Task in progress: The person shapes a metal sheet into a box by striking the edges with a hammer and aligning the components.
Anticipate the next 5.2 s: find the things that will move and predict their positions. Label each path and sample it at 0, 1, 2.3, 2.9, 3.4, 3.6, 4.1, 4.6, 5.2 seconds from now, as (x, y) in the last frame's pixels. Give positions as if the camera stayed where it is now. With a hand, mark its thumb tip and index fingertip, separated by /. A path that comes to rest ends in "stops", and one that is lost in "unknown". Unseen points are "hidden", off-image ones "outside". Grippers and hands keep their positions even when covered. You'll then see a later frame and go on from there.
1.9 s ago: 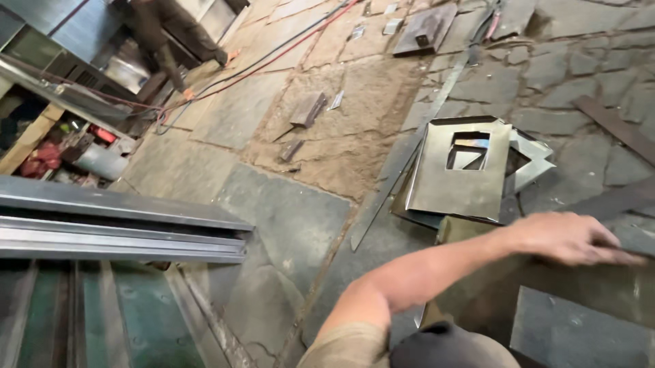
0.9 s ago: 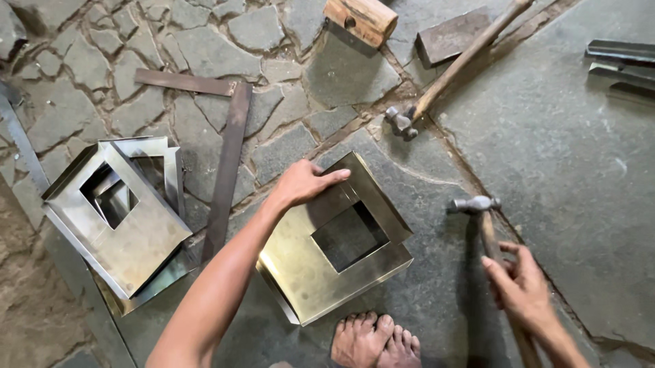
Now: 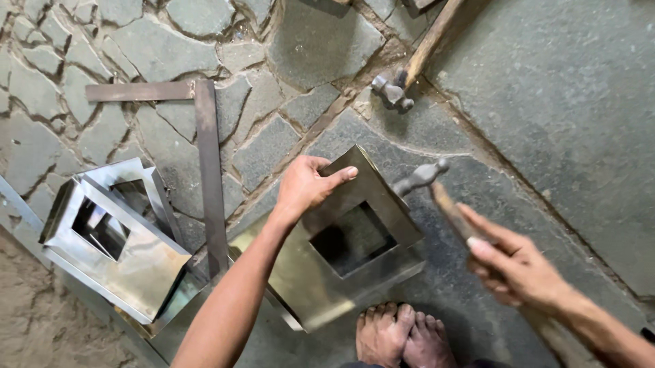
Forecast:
metal sheet with square cutout and folded edges: (330, 243) (329, 248) (319, 241) (329, 212) (320, 223) (327, 227) (345, 236) (348, 242) (343, 243)
ball-peen hammer with wooden handle: (481, 250) (450, 231) (470, 266) (520, 240) (512, 241) (500, 256) (499, 284) (486, 266) (467, 253)
left hand: (353, 172)/(322, 189) (355, 173)/(327, 189) (337, 164)/(324, 173) (244, 230)/(249, 217) (319, 266)/(310, 281) (347, 182)/(303, 146) (351, 173)/(315, 187) (354, 177)/(318, 191) (356, 182)/(320, 194)
right hand: (473, 245)/(467, 209) (432, 210)/(427, 174) (451, 250)/(449, 205) (510, 225)/(522, 180) (504, 232)/(513, 192) (493, 241)/(493, 202) (493, 272)/(484, 238) (479, 250)/(473, 218) (448, 236)/(444, 208)

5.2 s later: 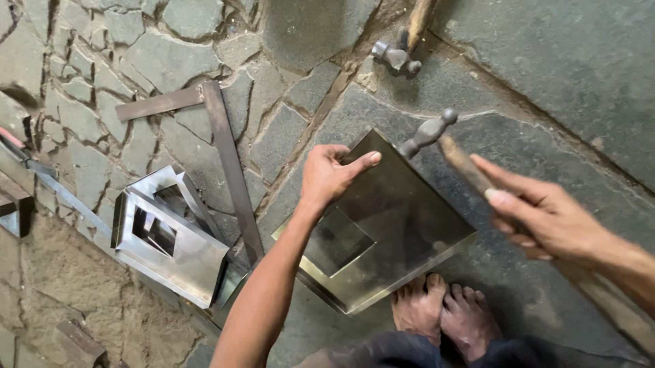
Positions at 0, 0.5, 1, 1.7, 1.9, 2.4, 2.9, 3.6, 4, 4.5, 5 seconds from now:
metal sheet with square cutout and folded edges: (372, 222) (372, 225) (366, 225) (301, 154) (306, 154) (302, 156) (309, 151) (309, 156) (349, 195) (381, 210) (380, 214)
ball-peen hammer with wooden handle: (517, 215) (493, 206) (479, 193) (546, 200) (536, 212) (533, 225) (513, 232) (464, 180) (530, 214) (531, 230) (522, 220)
left hand: (375, 156)/(338, 176) (375, 160)/(348, 179) (369, 156)/(344, 172) (221, 147)/(230, 164) (243, 160)/(214, 173) (370, 234)/(380, 180) (372, 230)/(388, 180) (369, 233)/(388, 188) (380, 249)/(378, 233) (353, 138)/(314, 153) (357, 139)/(312, 155)
right hand: (491, 200)/(482, 168) (466, 185)/(458, 151) (452, 168)/(437, 133) (534, 177)/(532, 131) (525, 185)/(519, 140) (524, 207)/(522, 164) (491, 207)/(482, 171) (434, 153)/(422, 113) (517, 194)/(515, 152) (520, 223)/(514, 187) (505, 204)/(496, 173)

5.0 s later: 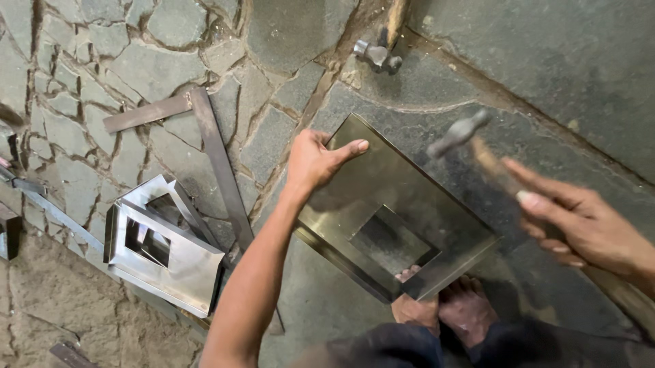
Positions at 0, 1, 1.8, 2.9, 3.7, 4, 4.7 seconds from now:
metal sheet with square cutout and folded edges: (391, 219) (391, 217) (393, 220) (318, 172) (301, 156) (305, 157) (162, 256)
ball-peen hammer with wooden handle: (542, 217) (503, 202) (471, 180) (556, 199) (501, 215) (491, 200) hidden
left hand: (363, 144)/(318, 163) (366, 149)/(325, 167) (367, 152)/(340, 165) (348, 233)/(363, 231) (372, 205)/(381, 171) (372, 206)/(384, 172) (229, 265)/(222, 237)
right hand: (523, 201)/(510, 169) (478, 173)/(469, 142) (439, 156)/(429, 122) (539, 165)/(530, 121) (490, 206)/(477, 166) (475, 186)/(463, 148) unknown

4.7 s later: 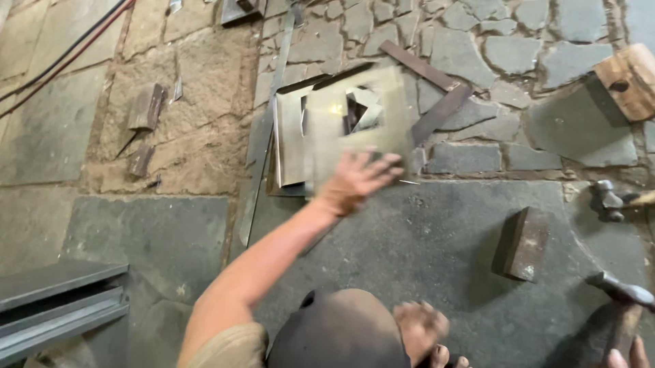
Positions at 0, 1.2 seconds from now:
metal sheet with square cutout and folded edges: (358, 131) (311, 139)
left hand: (366, 184)/(398, 168) (378, 147)/(348, 103)

